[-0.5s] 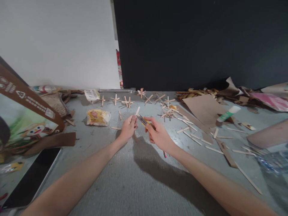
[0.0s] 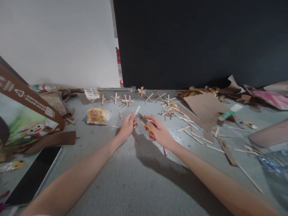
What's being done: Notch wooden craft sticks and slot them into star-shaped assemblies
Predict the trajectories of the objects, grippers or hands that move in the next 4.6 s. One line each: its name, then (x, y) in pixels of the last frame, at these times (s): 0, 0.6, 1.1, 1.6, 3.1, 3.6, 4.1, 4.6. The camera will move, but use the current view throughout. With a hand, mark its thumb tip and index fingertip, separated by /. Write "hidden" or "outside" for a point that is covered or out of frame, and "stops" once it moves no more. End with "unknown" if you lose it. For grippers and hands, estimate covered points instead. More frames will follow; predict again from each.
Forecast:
yellow and black utility knife: (144, 121) (145, 121) (145, 122) hidden (158, 120) (160, 118) (168, 115) (167, 117)
wooden craft stick: (136, 112) (136, 112) (136, 112) (136, 111) (149, 128) stops
left hand: (137, 111)/(134, 120) (136, 111)/(134, 120) (137, 111)/(135, 120) (138, 112)/(137, 118) (145, 128)/(146, 131) (147, 130)/(147, 133) stops

